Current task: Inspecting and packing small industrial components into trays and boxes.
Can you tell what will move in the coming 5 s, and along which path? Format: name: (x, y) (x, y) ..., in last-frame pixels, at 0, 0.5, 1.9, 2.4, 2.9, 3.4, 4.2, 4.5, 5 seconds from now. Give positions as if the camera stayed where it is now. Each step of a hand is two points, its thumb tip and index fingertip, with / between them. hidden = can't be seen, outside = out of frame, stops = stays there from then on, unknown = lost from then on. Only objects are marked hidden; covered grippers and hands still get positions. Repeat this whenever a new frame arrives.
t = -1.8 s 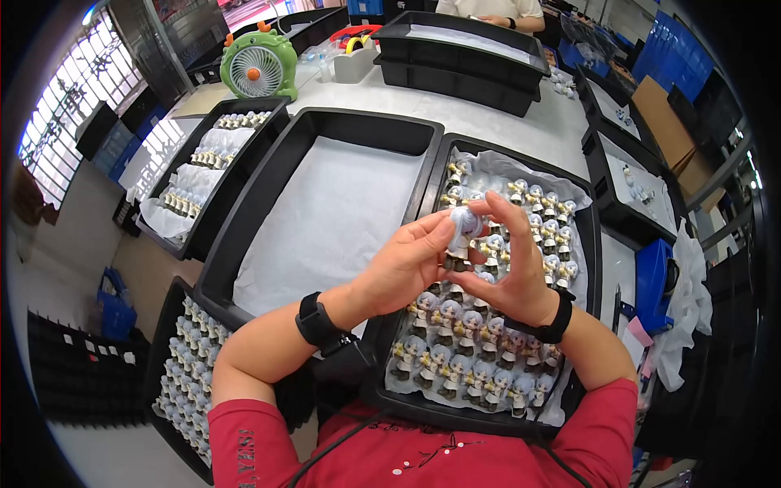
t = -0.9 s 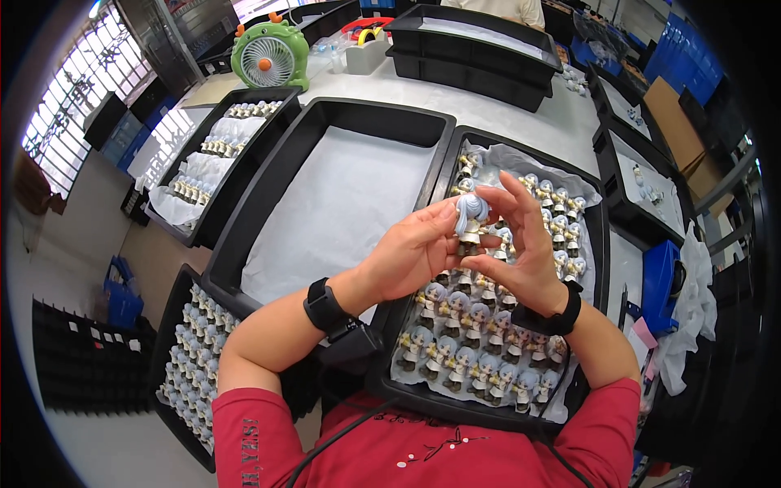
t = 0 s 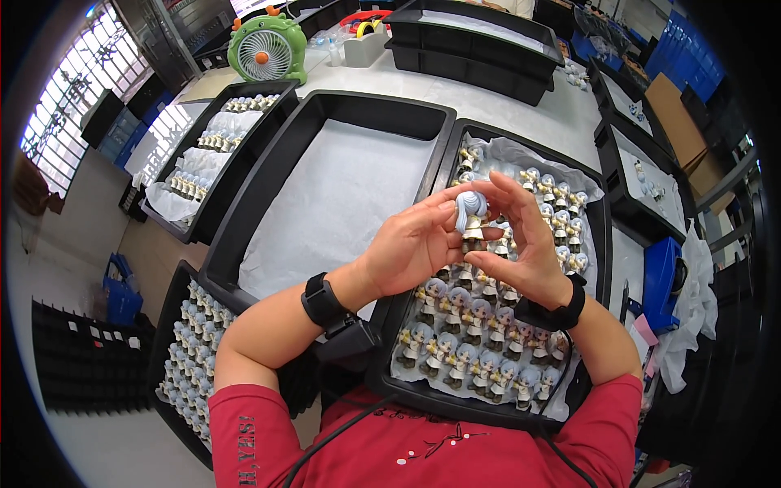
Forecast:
blue-haired figurine: (471, 220) (470, 220) (328, 140) (314, 142) hidden hidden (306, 156) stops
blue-haired figurine: (530, 181) (530, 181) (530, 181) (530, 181) (530, 181) (530, 181) (478, 196) (467, 216) (466, 221)
left hand: (453, 201)/(488, 187) (451, 201)/(480, 195) (328, 128)/(340, 120) (311, 148)/(308, 139) (312, 153)/(309, 149) (345, 136)/(341, 114) (461, 206)/(465, 187) (464, 209)/(477, 184) (458, 205)/(476, 186)
right hand: (472, 257)/(495, 173) (471, 256)/(480, 188) (506, 194)/(503, 170) (502, 201)/(498, 176) (500, 207)/(495, 182) (504, 192)/(502, 183) (488, 210)/(482, 172) (471, 251)/(474, 186) (470, 255)/(472, 191)

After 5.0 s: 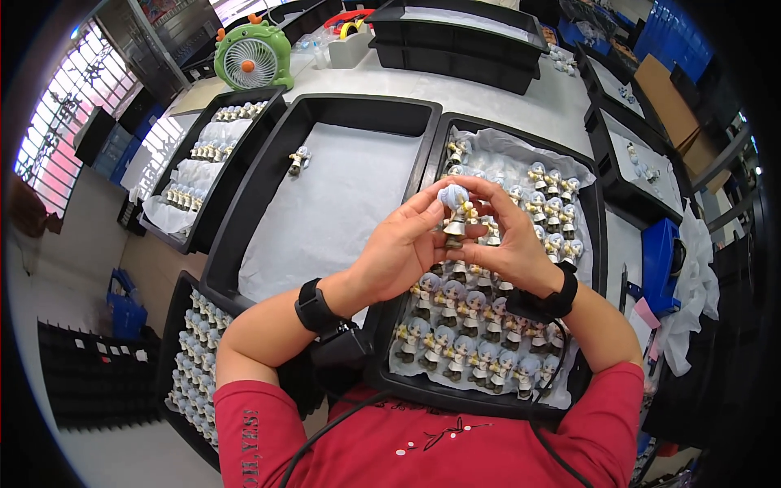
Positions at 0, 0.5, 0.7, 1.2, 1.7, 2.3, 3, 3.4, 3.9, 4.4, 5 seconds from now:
blue-haired figurine: (454, 215) (453, 214) (451, 213) (456, 217) (458, 224) (394, 148) (319, 163) (316, 163) stops
blue-haired figurine: (537, 176) (537, 176) (537, 176) (537, 176) (537, 176) (537, 176) (539, 176) (541, 176) (529, 154) (464, 209) (459, 211)
left hand: (444, 199)/(462, 179) (458, 220)/(447, 176) (467, 236)/(449, 180) (447, 212)/(453, 179) (449, 201)/(476, 185) (388, 148)/(393, 130) (313, 159)/(313, 153) (362, 138)/(361, 121) (481, 254)/(497, 225) (453, 203)/(460, 181) (467, 224)/(464, 188)
right hand: (460, 248)/(459, 184) (459, 248)/(460, 184) (461, 245)/(458, 186) (462, 247)/(476, 166) (452, 262)/(487, 168) (466, 239)/(500, 148) (517, 169)/(536, 122) (540, 171)/(542, 159) (526, 165)/(524, 146) (468, 224)/(468, 174) (462, 245)/(466, 181)

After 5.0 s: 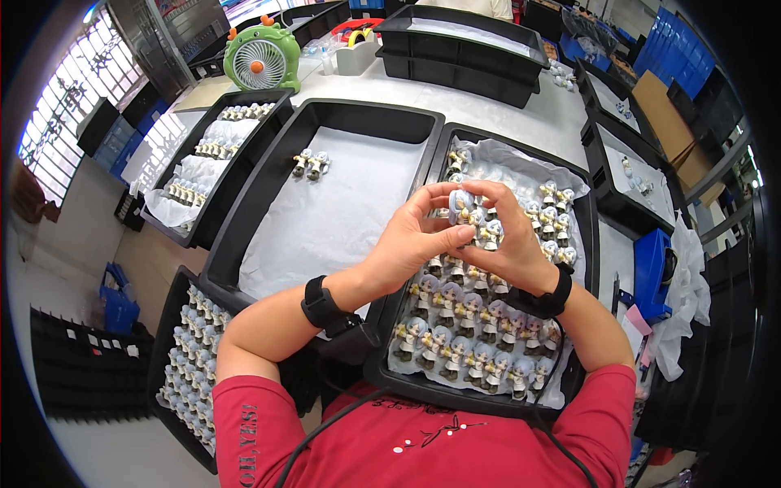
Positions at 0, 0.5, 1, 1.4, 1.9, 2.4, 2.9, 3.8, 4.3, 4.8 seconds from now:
blue-haired figurine: (461, 213) (466, 214) (465, 216) (463, 220) (462, 207) (337, 162) (335, 169) stops
blue-haired figurine: (549, 194) (549, 194) (549, 194) (549, 194) (549, 194) (549, 194) (549, 194) (485, 192) (485, 206) (486, 208)
left hand: (467, 226)/(464, 194) (450, 209)/(455, 187) (453, 204)/(478, 195) (445, 197)/(482, 199) (447, 191)/(469, 185) (341, 160)/(333, 153) (338, 166)/(332, 155) (465, 192)/(478, 173) (477, 194)/(488, 178) (467, 194)/(482, 184)
right hand: (461, 247)/(467, 186) (467, 244)/(485, 176) (463, 253)/(503, 166) (456, 262)/(502, 165) (471, 252)/(478, 220) (510, 182)/(512, 164) (558, 153)/(558, 147) (482, 208)/(491, 151) (470, 243)/(486, 167) (469, 245)/(484, 171)

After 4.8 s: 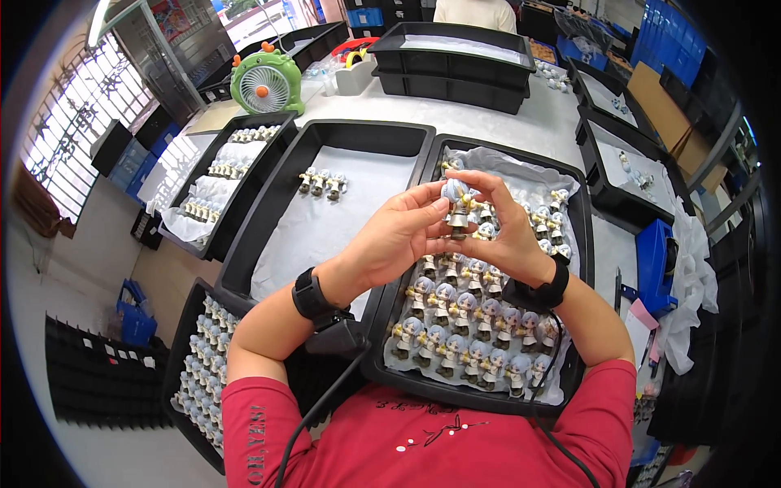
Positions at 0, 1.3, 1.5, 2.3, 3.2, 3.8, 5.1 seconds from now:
blue-haired figurine: (458, 207) (446, 219) (442, 215) (438, 235) (425, 230) (426, 226) (428, 236)
thin black hand tool: (617, 289) (617, 289) (617, 289) (615, 296) (464, 229) (461, 235) (470, 234)
left hand: (445, 197)/(461, 188) (439, 203)/(454, 204) (435, 203)/(452, 200) (418, 222)/(432, 215) (420, 213)/(443, 214) (417, 216)/(438, 213) (439, 265)/(441, 217)
right hand: (452, 245)/(460, 175) (448, 254)/(450, 192) (461, 241)/(466, 175) (617, 292)/(624, 288) (476, 239)/(473, 227) (471, 244)/(472, 231) (465, 241)/(460, 218)

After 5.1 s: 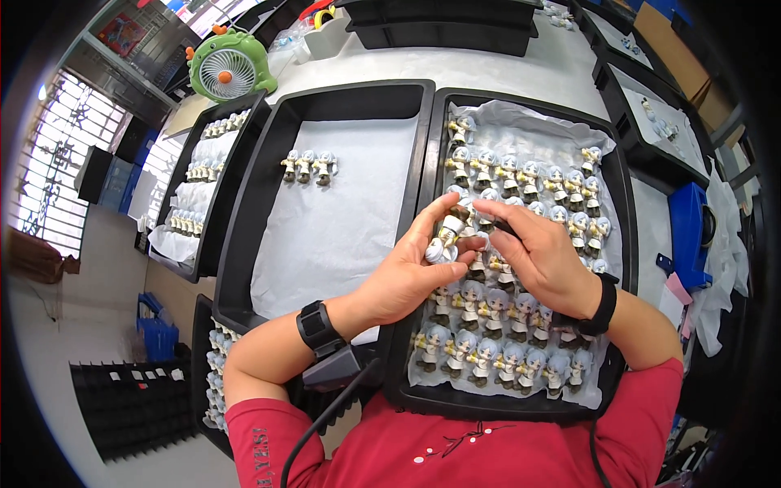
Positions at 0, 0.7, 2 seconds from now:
thin black hand tool: (500, 226) (487, 247) (476, 253)
right hand: (494, 235)/(485, 203) (483, 260)/(477, 224) (488, 260)/(465, 228)

